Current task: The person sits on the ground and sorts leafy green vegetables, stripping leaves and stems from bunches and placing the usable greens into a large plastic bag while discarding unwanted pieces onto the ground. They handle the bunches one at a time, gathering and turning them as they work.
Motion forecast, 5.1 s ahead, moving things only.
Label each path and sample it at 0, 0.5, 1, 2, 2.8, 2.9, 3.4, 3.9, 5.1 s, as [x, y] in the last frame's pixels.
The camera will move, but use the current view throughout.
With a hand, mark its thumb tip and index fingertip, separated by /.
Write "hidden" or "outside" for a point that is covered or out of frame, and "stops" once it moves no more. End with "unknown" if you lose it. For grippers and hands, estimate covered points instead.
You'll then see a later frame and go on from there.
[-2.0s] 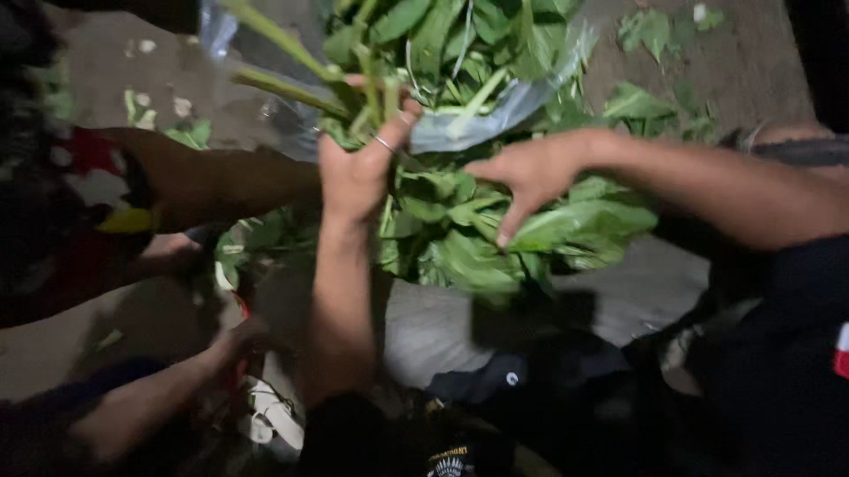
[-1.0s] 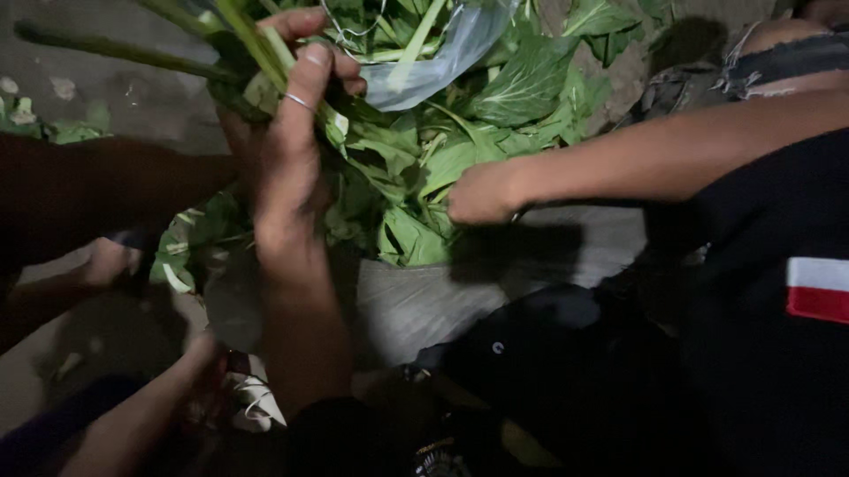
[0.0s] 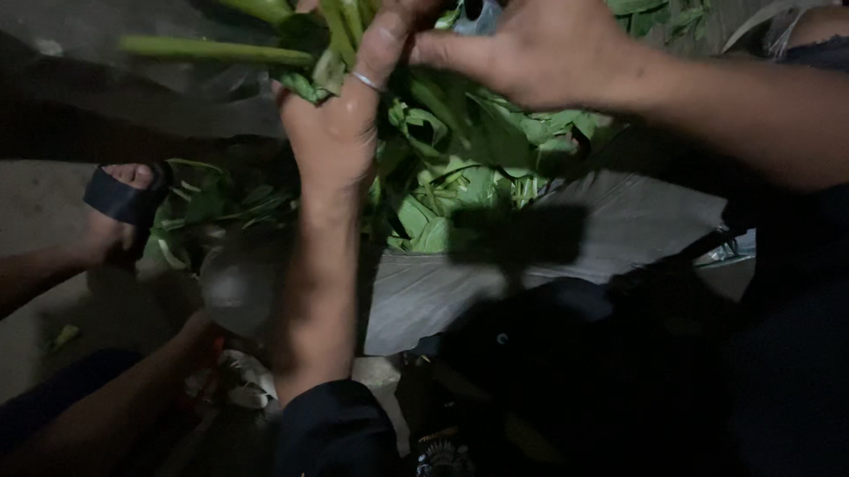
thick bunch of long-stemmed greens: [334, 50] [181, 56] outside [178, 57] [206, 103] [221, 108] [230, 99] [163, 109] [245, 35]
left hand: [380, 33]/[366, 0] [169, 7]/[219, 19] outside outside/[188, 16] [75, 41]/[121, 42] [81, 33]/[121, 35] [149, 22]/[179, 56] [84, 66]/[116, 80] [252, 34]/outside
right hand: [419, 62]/[414, 36] [450, 196]/[434, 186] [499, 90]/[497, 94] [496, 145]/[486, 61] [561, 84]/[517, 83] [569, 71]/[525, 75] [489, 115]/[464, 103] [485, 101]/[466, 91] outside

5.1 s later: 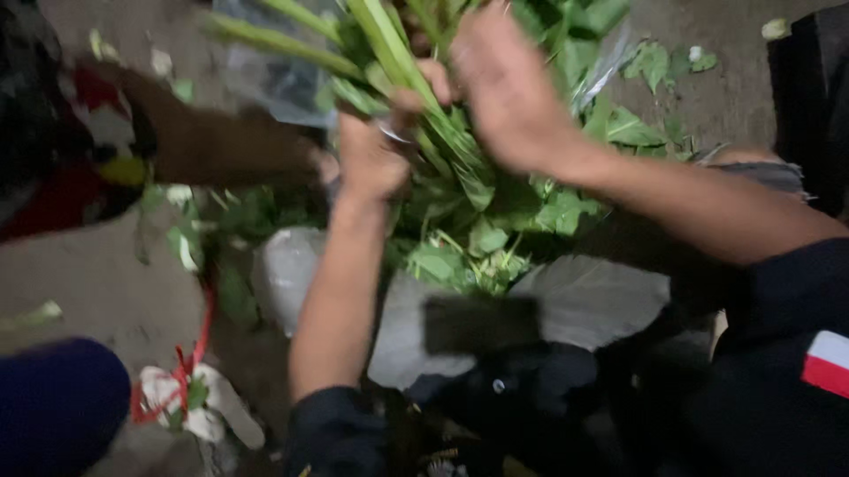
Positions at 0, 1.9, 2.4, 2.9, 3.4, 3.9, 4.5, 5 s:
large clear plastic bag of greens: [557, 53] [435, 65] [414, 121] stops
thick bunch of long-stemmed greens: [398, 80] [403, 26] hidden hidden hidden hidden hidden hidden
left hand: [414, 78]/[413, 36] [328, 39]/[330, 26] [360, 114]/[344, 102] [296, 107]/[273, 95] [216, 118]/[197, 103] [207, 117]/[205, 106] [195, 149]/[181, 128] [193, 141]/[169, 120]

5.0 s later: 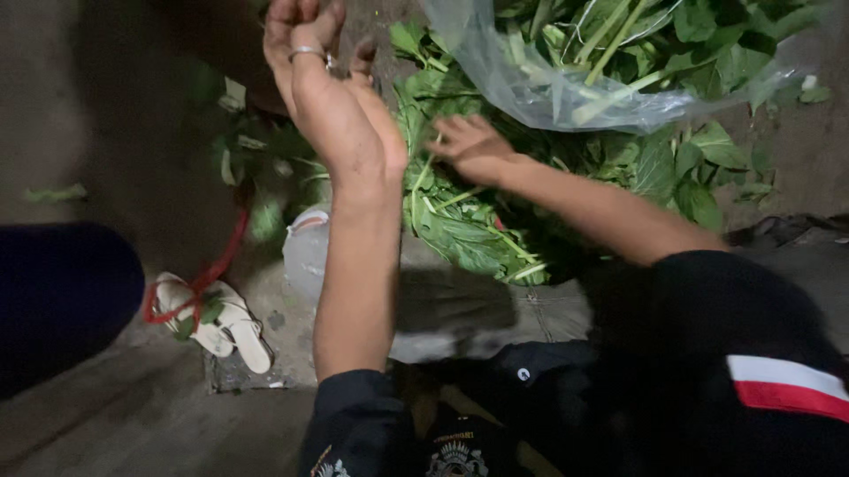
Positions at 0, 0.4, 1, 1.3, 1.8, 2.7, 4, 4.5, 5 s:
large clear plastic bag of greens: [617, 50] [617, 50] [617, 50] [617, 50] [590, 3] outside [300, 50] [363, 46] [367, 79]
long leafy green stalk: hidden hidden hidden [463, 163] [615, 44] hidden hidden hidden hidden
left hand: [308, 26]/outside [299, 33]/[281, 6] [326, 20]/outside [337, 27]/outside outside outside [74, 104]/[60, 43] [212, 92]/[221, 41] [553, 229]/[531, 166]
right hand: [451, 161]/[430, 143] [454, 191]/[449, 176] [473, 91]/[467, 74] [493, 141]/[496, 140] [746, 17]/[717, 5] unknown

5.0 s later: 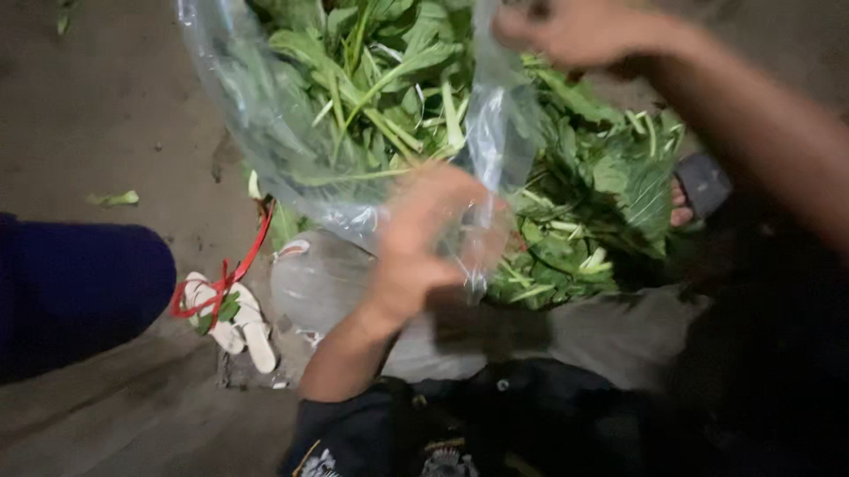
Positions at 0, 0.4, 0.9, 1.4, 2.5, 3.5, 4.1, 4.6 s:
large clear plastic bag of greens: [365, 106] [290, 94] [290, 24] [273, 57] [261, 141] stops
left hand: [499, 242]/[478, 184] [317, 120]/[221, 18] [292, 12]/outside [343, 116]/[271, 13] [580, 135]/[584, 94] unknown
right hand: [501, 57]/outside [366, 119]/[366, 35] [330, 12]/outside [361, 101]/[368, 12] [600, 192]/[595, 181] [612, 248]/[606, 176] [578, 218]/[558, 175] [590, 158]/[625, 127]

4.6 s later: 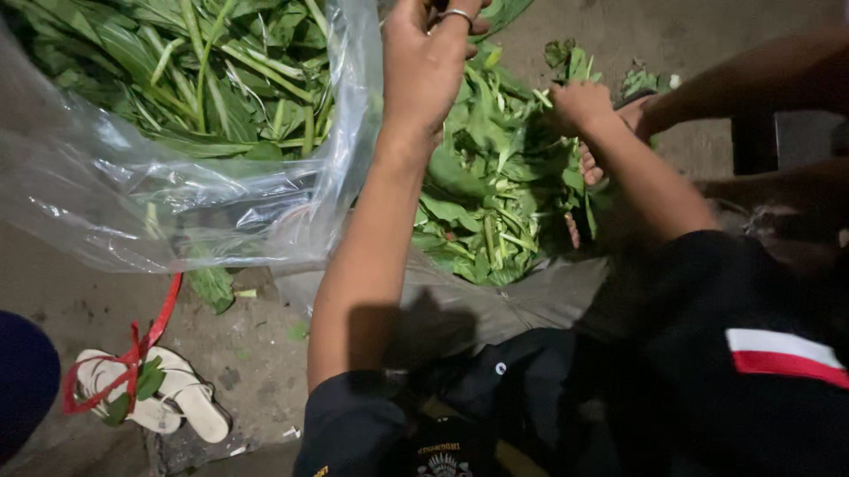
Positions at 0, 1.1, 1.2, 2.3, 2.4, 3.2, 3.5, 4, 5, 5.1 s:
red plastic ribbon: [458, 186] [458, 186] [458, 186] [458, 186] [458, 186] [458, 186] [458, 186] [458, 186] [551, 45] [571, 32]
left hand: outside [434, 13]/[445, 11] [436, 17]/[450, 21] [454, 19]/[455, 28] [457, 18]/[459, 26] outside outside outside [483, 64]/[470, 45] [485, 93]/[464, 57]
right hand: [518, 124]/[539, 92] [510, 87]/[519, 57] [505, 118]/[517, 55] [461, 130]/[470, 99] [502, 102]/[506, 91] [448, 114]/[452, 86] [462, 137]/[462, 122] [519, 66]/[533, 87] [522, 67]/[513, 63] [523, 52]/[514, 44]

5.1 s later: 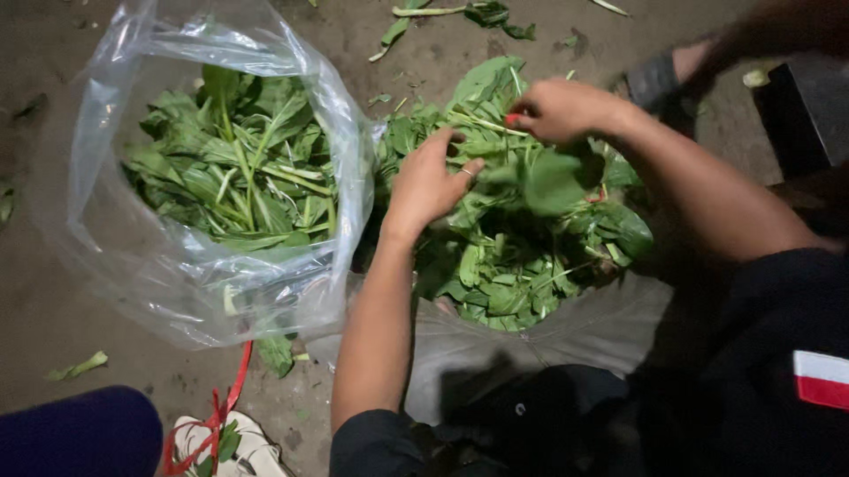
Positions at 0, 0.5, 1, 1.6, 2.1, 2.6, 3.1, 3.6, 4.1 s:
red plastic ribbon: [512, 121] [521, 108] [492, 127] [499, 96] [523, 116] hidden hidden hidden hidden
small bunch of pale-stemmed greens: hidden hidden hidden hidden hidden [502, 162] [468, 147] [450, 152] hidden
left hand: [479, 164]/[457, 138] [518, 167]/[522, 152] [458, 100]/[479, 96] [488, 120]/[486, 106] [491, 117]/[489, 99] [484, 246]/[474, 203] [459, 146]/[429, 136] [404, 85]/[408, 96] [415, 97]/[430, 102]
right hand: [511, 122]/[504, 117] [563, 38]/[520, 48] [478, 151]/[446, 78] [522, 107]/[518, 102] [511, 139]/[508, 126] [504, 148]/[521, 109] [487, 190]/[464, 160] [516, 219]/[506, 214] [500, 170]/[498, 154]

